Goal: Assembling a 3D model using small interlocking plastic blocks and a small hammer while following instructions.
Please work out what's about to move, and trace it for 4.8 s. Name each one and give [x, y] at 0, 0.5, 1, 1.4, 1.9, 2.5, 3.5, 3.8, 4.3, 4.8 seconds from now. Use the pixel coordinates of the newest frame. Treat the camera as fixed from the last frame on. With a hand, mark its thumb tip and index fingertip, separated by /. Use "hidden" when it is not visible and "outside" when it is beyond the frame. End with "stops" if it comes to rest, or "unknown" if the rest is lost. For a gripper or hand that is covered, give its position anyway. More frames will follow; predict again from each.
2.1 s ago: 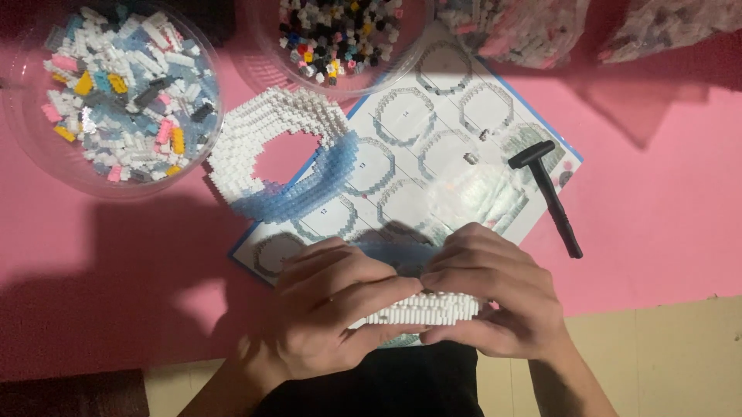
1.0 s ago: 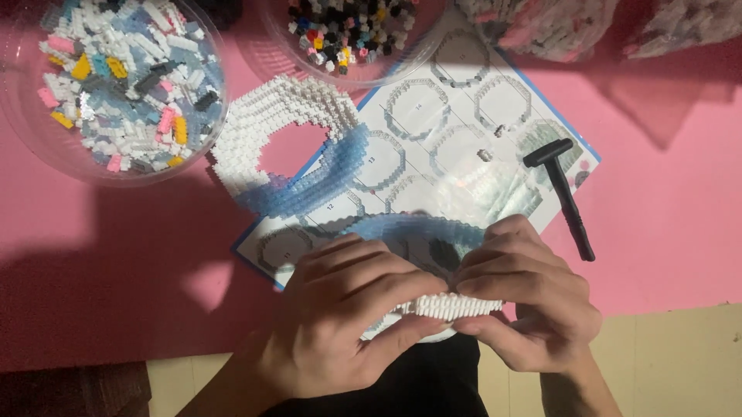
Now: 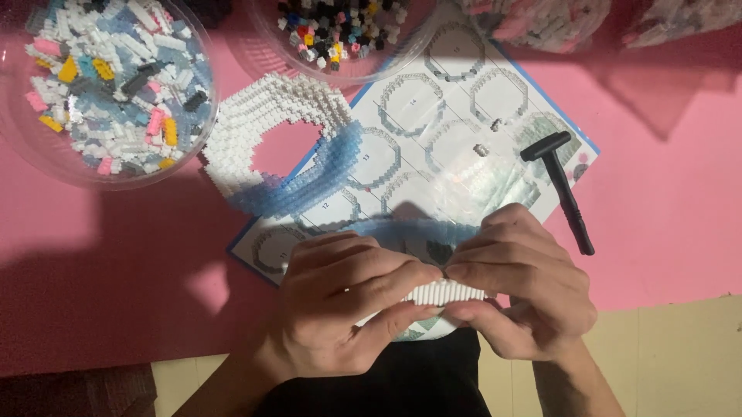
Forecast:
narrow white and blue block ring: [415, 266] [418, 272] [418, 272] [425, 281] [428, 278] [428, 283] [422, 281] [428, 280] [424, 284] [422, 274]
left hand: [436, 302]/[433, 273] [447, 311]/[436, 265] [442, 315]/[430, 277] [443, 320]/[433, 282] [435, 328]/[429, 289] [426, 325]/[407, 274] [439, 316]/[432, 295] [423, 318]/[424, 273] [444, 329]/[434, 279] [454, 334]/[444, 276]
right hand: [451, 311]/[457, 276] [450, 310]/[459, 269] [452, 314]/[458, 271] [461, 324]/[474, 268] [477, 322]/[484, 279] [517, 294]/[517, 255] [450, 327]/[460, 289] [484, 317]/[492, 274] [451, 336]/[464, 283] [476, 327]/[476, 282]

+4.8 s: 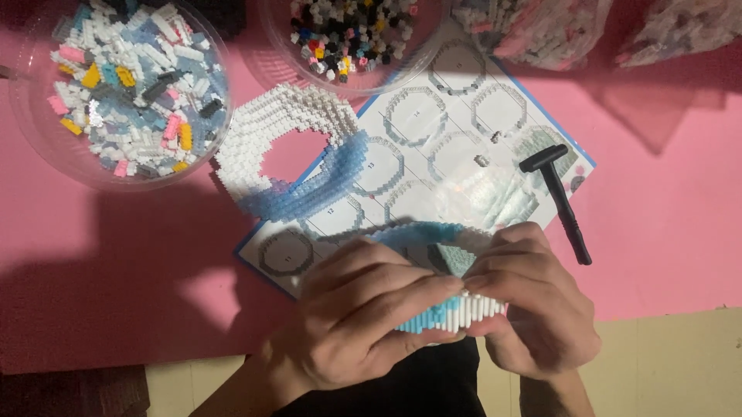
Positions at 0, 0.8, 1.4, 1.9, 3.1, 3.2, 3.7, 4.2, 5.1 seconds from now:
narrow white and blue block ring: [427, 276] [425, 290] [438, 296] [429, 300] [421, 310] [420, 309] [407, 248] [394, 201] [439, 201]
small black hammer: [559, 199] [559, 199] [559, 199] [559, 199] [559, 199] [559, 199] [559, 199] [559, 199] [592, 242]
left hand: [458, 332]/[449, 277] [437, 339]/[437, 296] [433, 351]/[423, 288] [449, 347]/[438, 293] outside/[458, 353] [462, 416]/[462, 359] [447, 327]/[441, 302] [425, 271]/[417, 253] [441, 285]/[444, 216]
right hand: [478, 328]/[478, 285] [461, 343]/[460, 297] [522, 331]/[514, 294] [465, 351]/[466, 296] [482, 388]/[478, 360] [488, 384]/[484, 366] [470, 327]/[463, 308] [479, 242]/[492, 215] [609, 289]/[613, 288]

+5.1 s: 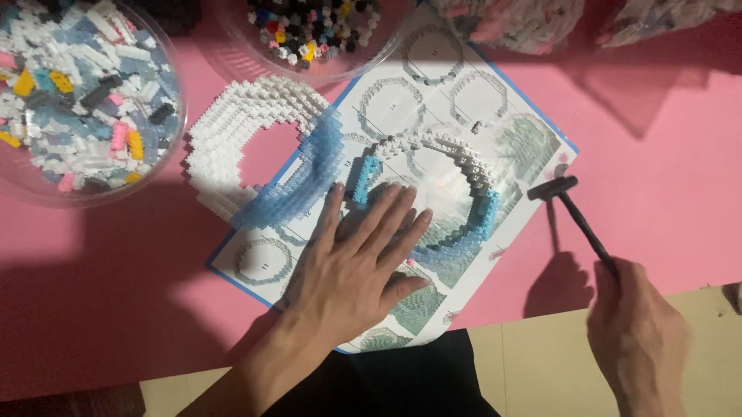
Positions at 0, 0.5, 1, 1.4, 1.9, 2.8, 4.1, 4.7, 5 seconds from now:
narrow white and blue block ring: [425, 195] [425, 193] [425, 198] [422, 198] [432, 236] [408, 301] [412, 301] [431, 344] [445, 279]
small black hammer: [583, 227] [517, 292] [540, 292] [491, 305] [547, 204] [540, 205] stops
left hand: [430, 282]/[431, 210] [431, 280]/[431, 208] [428, 277]/[429, 208] [427, 278]/[427, 210] [421, 290]/[408, 271] [418, 352]/[412, 299] [428, 377]/[435, 366] [434, 387]/[426, 348] [408, 369]/[338, 255]
right hand: [601, 274]/[604, 272] [543, 345]/[534, 355] [552, 335]/[541, 358] [523, 347]/[516, 362] [564, 241]/[575, 254] [443, 352]/[438, 297] [480, 379]/[464, 366] outside/[453, 353] [496, 366]/[472, 337]

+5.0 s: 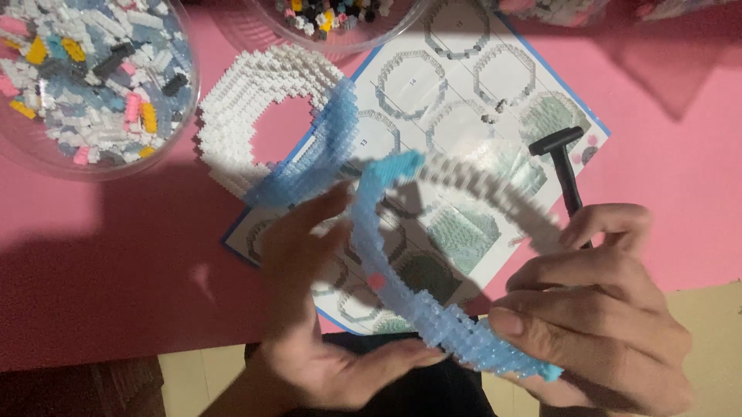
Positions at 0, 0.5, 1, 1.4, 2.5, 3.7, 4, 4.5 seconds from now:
narrow white and blue block ring: [466, 264] [466, 192] [435, 226] [439, 246] [455, 242] [436, 296] [434, 298] [437, 271]
left hand: [424, 354]/[355, 235] [408, 283]/[390, 208] [428, 282]/[445, 257] [443, 302]/[469, 261] [428, 294]/[364, 245] [444, 337]/[438, 299] [447, 347]/[443, 302] [454, 327]/[449, 285]
right hand: [519, 355]/[493, 325] [471, 284]/[462, 285] [485, 283]/[504, 265] [503, 271]/[533, 257] [508, 289]/[524, 245] [458, 356]/[478, 295] [444, 366]/[457, 298] [450, 339]/[462, 285]

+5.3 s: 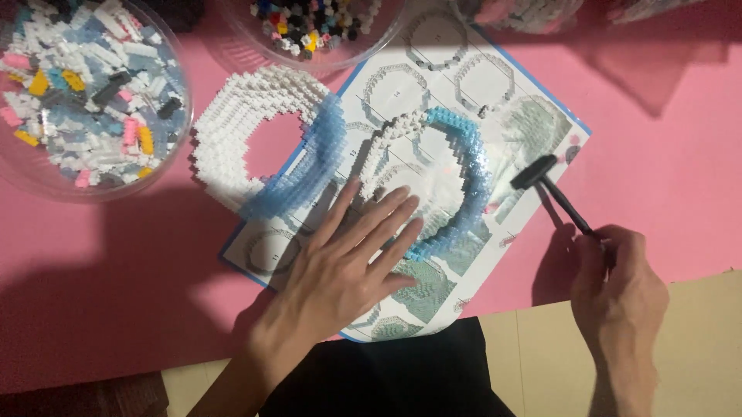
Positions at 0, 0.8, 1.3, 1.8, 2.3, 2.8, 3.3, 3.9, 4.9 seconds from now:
narrow white and blue block ring: [425, 185] [423, 185] [424, 183] [417, 187] [431, 266] [453, 311] [424, 295] [431, 301] [416, 301]
small black hammer: [566, 207] [510, 344] [512, 333] [498, 309] [564, 190] stops
left hand: [426, 275]/[422, 221] [425, 307]/[425, 230] [421, 301]/[425, 229] [407, 273]/[413, 238] [383, 324]/[386, 299] [386, 359]/[400, 318] [424, 331]/[416, 284] [455, 355]/[434, 294] [431, 358]/[441, 343]
right hand: [587, 241]/[597, 236] [514, 368]/[510, 379] [512, 382]/[539, 389] [525, 344]/[527, 369] [572, 221]/[581, 249] [497, 364]/[510, 285] [440, 343]/[453, 287] [441, 352]/[459, 299] [460, 395]/[460, 343]

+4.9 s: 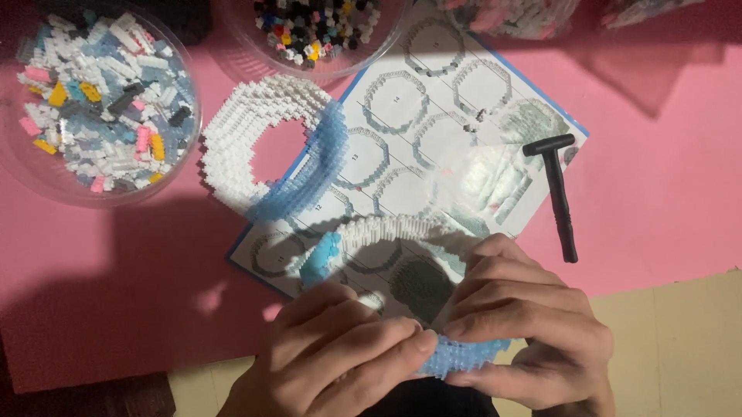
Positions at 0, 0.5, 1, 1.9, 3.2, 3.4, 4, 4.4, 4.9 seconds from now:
narrow white and blue block ring: [406, 295] [379, 273] [359, 263] [424, 244] [479, 268] [480, 269] [483, 256] [461, 237] [442, 228]
left hand: [419, 349]/[428, 334] [425, 376]/[428, 360] [410, 409]/[425, 380] [450, 334]/[452, 319] [444, 329]/[456, 282] [447, 335]/[455, 289] [462, 341]/[446, 290] [421, 284]/[404, 250] [354, 216]/[375, 183]
right hand: [448, 385]/[449, 336] [479, 400]/[512, 295] [468, 370]/[541, 262] [488, 311]/[482, 282] [489, 259]/[497, 252] [487, 256]/[493, 252] [505, 237]/[514, 225] [488, 238]/[492, 234] [490, 252]/[496, 248]

